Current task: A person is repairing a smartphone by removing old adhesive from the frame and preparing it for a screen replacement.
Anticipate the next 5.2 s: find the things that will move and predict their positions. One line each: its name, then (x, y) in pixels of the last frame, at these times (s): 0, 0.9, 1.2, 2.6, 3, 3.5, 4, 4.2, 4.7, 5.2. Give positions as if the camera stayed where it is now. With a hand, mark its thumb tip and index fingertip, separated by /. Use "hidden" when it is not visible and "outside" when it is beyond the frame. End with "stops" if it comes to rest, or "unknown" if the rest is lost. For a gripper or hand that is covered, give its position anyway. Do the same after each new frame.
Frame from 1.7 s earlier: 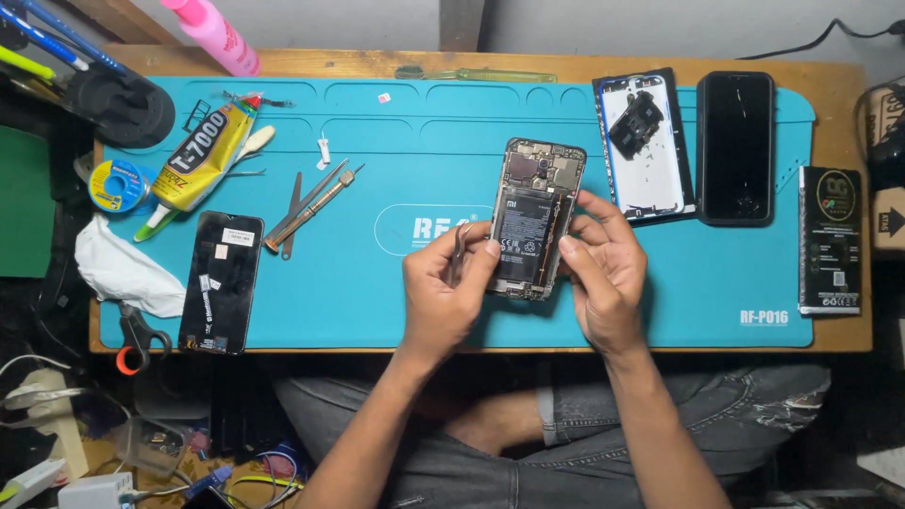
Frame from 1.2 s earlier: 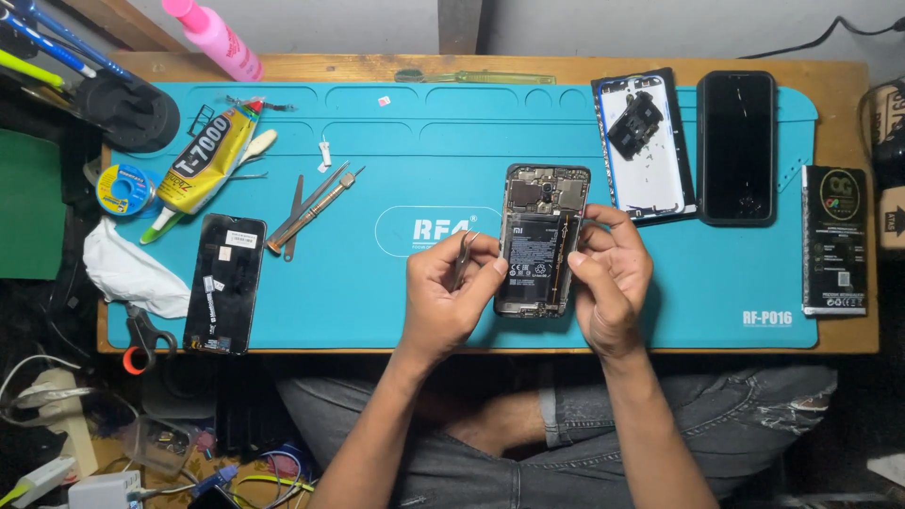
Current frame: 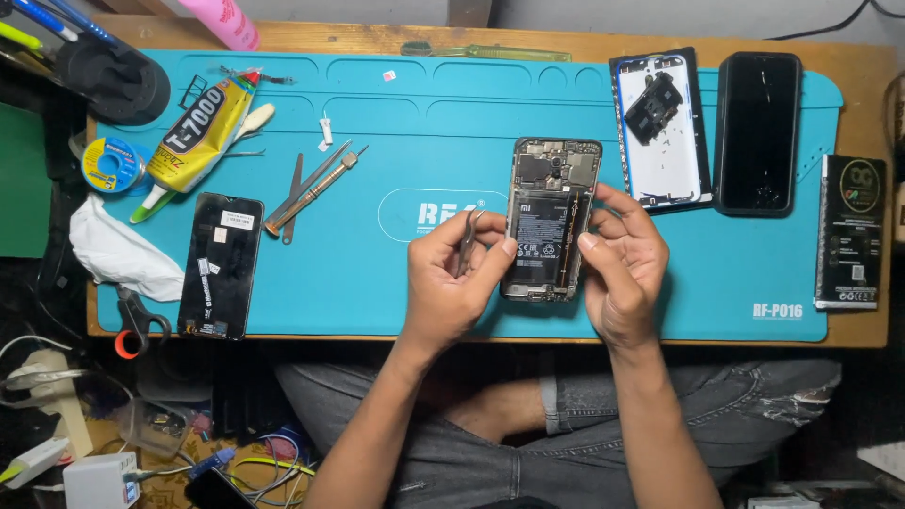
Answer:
opened smartphone frame: (550, 221) (537, 219) (553, 191) (490, 264) (516, 273) (513, 265) (520, 273) (531, 281) (572, 275) (566, 268)
curved metal tweezers: (467, 243) (463, 240) (513, 242) (425, 237) (448, 260) (443, 289) (439, 287) (446, 283) (460, 292) (455, 304)
left hand: (509, 244)/(512, 229) (506, 237)/(503, 220) (549, 252)/(540, 220) (427, 309)/(444, 226) (461, 327)/(461, 243) (490, 329)/(449, 264) (475, 331)/(462, 251) (479, 337)/(473, 251) (488, 312)/(480, 271) (465, 304)/(466, 298)
right hand: (583, 236)/(594, 182) (566, 236)/(576, 186) (590, 223)/(559, 179) (516, 308)/(543, 229) (544, 312)/(559, 228) (544, 300)/(546, 212) (549, 310)/(558, 219) (561, 322)/(575, 241) (583, 328)/(623, 236) (537, 326)/(593, 222)

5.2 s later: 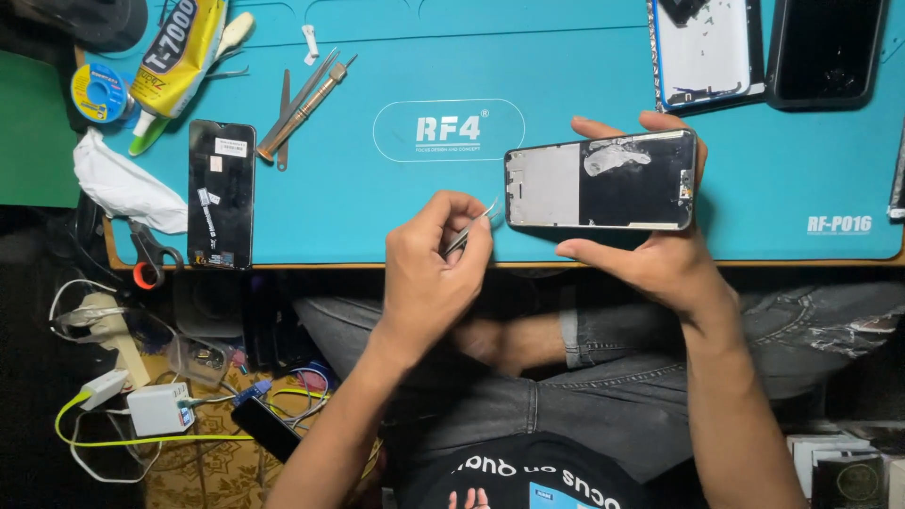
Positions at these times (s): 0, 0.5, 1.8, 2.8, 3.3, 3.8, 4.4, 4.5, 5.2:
opened smartphone frame: (600, 182) (600, 180) (604, 176) (610, 116) stops
curved metal tweezers: (470, 229) (470, 229) (476, 231) (474, 178) (475, 182) (474, 172) stops
left hand: (481, 228)/(482, 222) (480, 228)/(471, 225) (485, 231)/(483, 226) (487, 176)/(482, 176) (489, 180)/(483, 181) (490, 167)/(486, 175) (492, 165)/(482, 177) (491, 167)/(482, 180) (493, 161)/(486, 174)
right hand: (564, 253)/(635, 120) (560, 238)/(639, 114) (570, 240)/(642, 112) (573, 184)/(649, 35) (569, 184)/(645, 34) (575, 184)/(641, 72) (569, 180)/(646, 30) (568, 179)/(647, 29) (568, 175)/(642, 66)

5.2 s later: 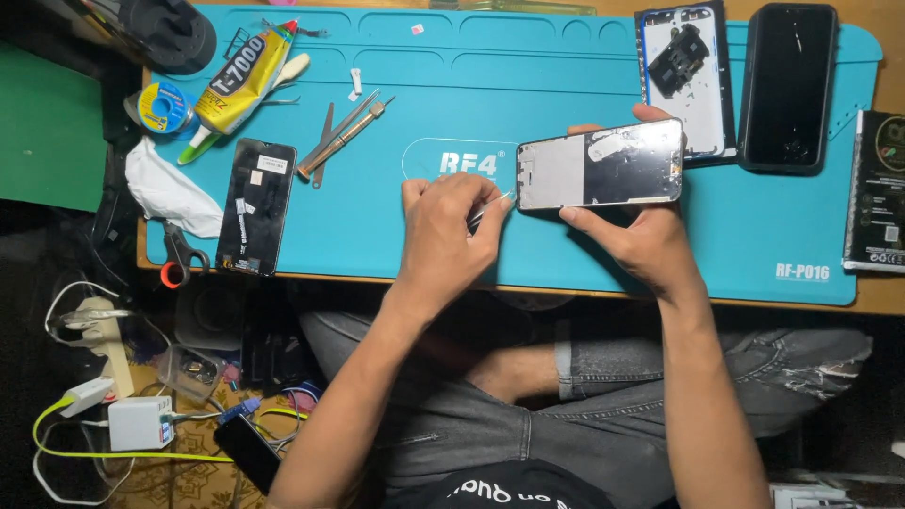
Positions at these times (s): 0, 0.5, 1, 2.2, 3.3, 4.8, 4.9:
curved metal tweezers: (488, 208) (489, 201) (492, 200) (495, 185) (492, 179) (493, 164) (493, 168)
left hand: (504, 200)/(498, 211) (506, 195)/(498, 202) (505, 195)/(498, 200) (508, 180)/(499, 189) (508, 175)/(496, 185) (508, 160)/(497, 169) (507, 163)/(497, 172)
right hand: (566, 217)/(626, 135) (563, 219)/(637, 118) (570, 220)/(638, 113) (566, 220)/(639, 118) (565, 219)/(640, 118) (558, 213)/(622, 124) (557, 209)/(609, 135)

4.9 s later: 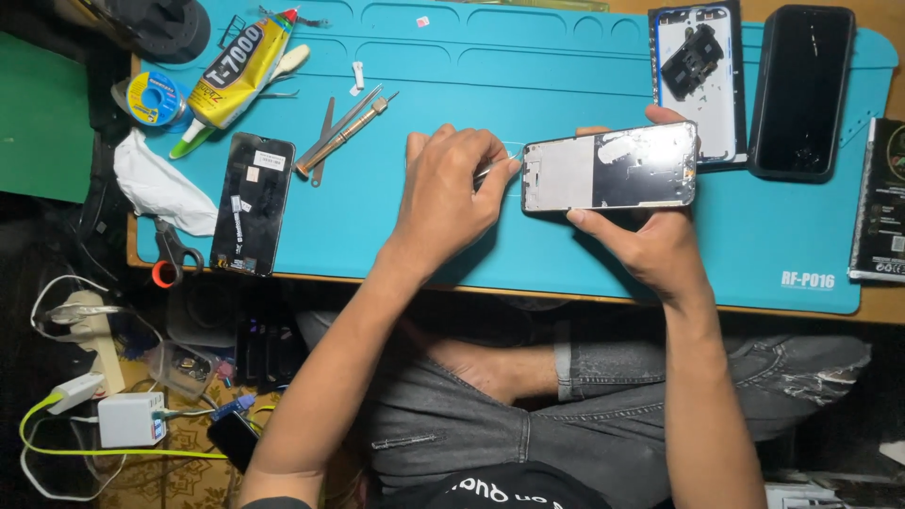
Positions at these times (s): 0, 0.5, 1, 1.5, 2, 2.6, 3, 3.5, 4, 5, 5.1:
curved metal tweezers: (493, 168) (492, 166) (491, 182) (490, 185) (491, 171) (489, 162) (490, 187) (491, 185) (488, 207) stops
left hand: (508, 164)/(498, 172) (509, 161)/(497, 170) (508, 178)/(494, 188) (507, 184)/(493, 192) (507, 175)/(496, 177) (508, 166)/(494, 167) (508, 189)/(493, 188) (508, 190)/(490, 191) (506, 206)/(493, 210) stops
right hand: (558, 212)/(612, 137) (566, 222)/(642, 120) (567, 220)/(644, 117) (567, 221)/(644, 121) (570, 221)/(645, 120) (575, 225)/(639, 121) (576, 227)/(637, 122) (575, 226)/(637, 124) (563, 216)/(620, 129) (570, 225)/(633, 123) (570, 226)/(634, 123)

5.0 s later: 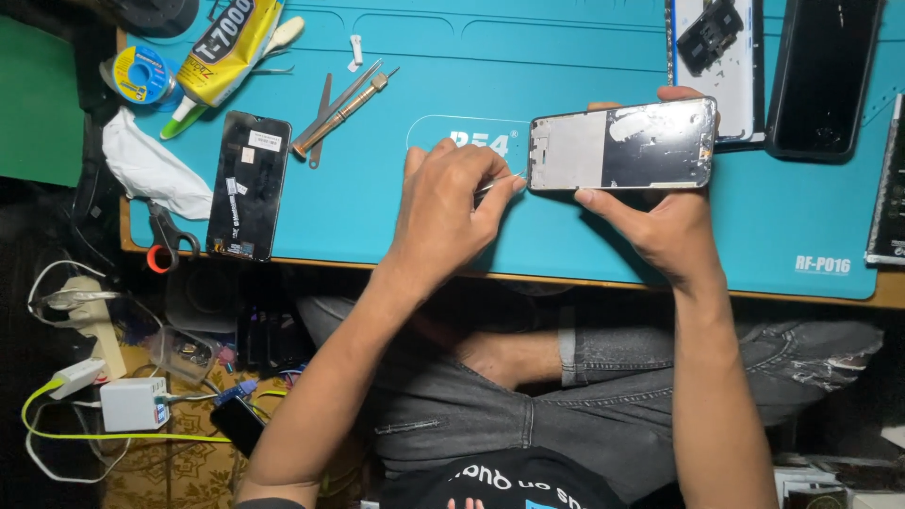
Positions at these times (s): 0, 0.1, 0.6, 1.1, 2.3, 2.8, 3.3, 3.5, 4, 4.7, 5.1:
curved metal tweezers: (496, 184) (497, 187) (497, 186) (498, 189) (504, 164) (498, 200) (494, 205) (495, 196) (494, 202) (495, 196) (494, 181)
left hand: (516, 185)/(501, 188) (516, 187)/(502, 188) (517, 182)/(502, 187) (517, 185)/(502, 187) (519, 160)/(498, 173) (510, 182)/(502, 197) (511, 183)/(506, 203) (511, 173)/(509, 194) (511, 180)/(503, 194) (512, 179)/(502, 187) (512, 166)/(504, 177)
right hand: (583, 203)/(657, 90) (584, 203)/(658, 90) (581, 207)/(657, 89) (581, 201)/(660, 88) (580, 204)/(654, 92) (572, 205)/(647, 97) (561, 182)/(598, 129) (561, 195)/(620, 110) (572, 204)/(651, 93) (573, 202)/(638, 95) (572, 202)/(649, 93)

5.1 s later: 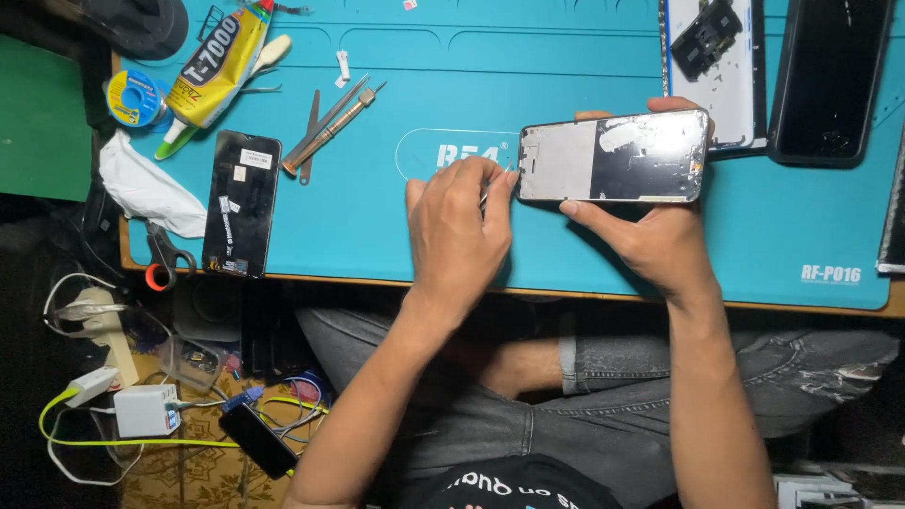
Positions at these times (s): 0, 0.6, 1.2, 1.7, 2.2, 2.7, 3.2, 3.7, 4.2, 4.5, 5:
curved metal tweezers: (486, 194) (483, 200) (484, 187) (488, 165) (488, 167) (493, 153) (501, 139) (506, 138) (499, 153) (500, 153) (490, 179)
left hand: (505, 177)/(496, 189) (503, 178)/(496, 194) (507, 163)/(498, 179) (508, 146)/(498, 164) (513, 144)/(503, 164) (516, 135)/(502, 153) (520, 132)/(503, 147) (519, 135)/(507, 139) (514, 145)/(501, 158) (514, 147)/(502, 158) (511, 171)/(500, 179)
right hand: (568, 212)/(645, 102) (568, 213)/(643, 102) (569, 214)/(646, 103) (569, 214)/(645, 102) (562, 204)/(597, 153) (550, 189)/(585, 161) (557, 192)/(604, 147) (577, 216)/(653, 102) stops

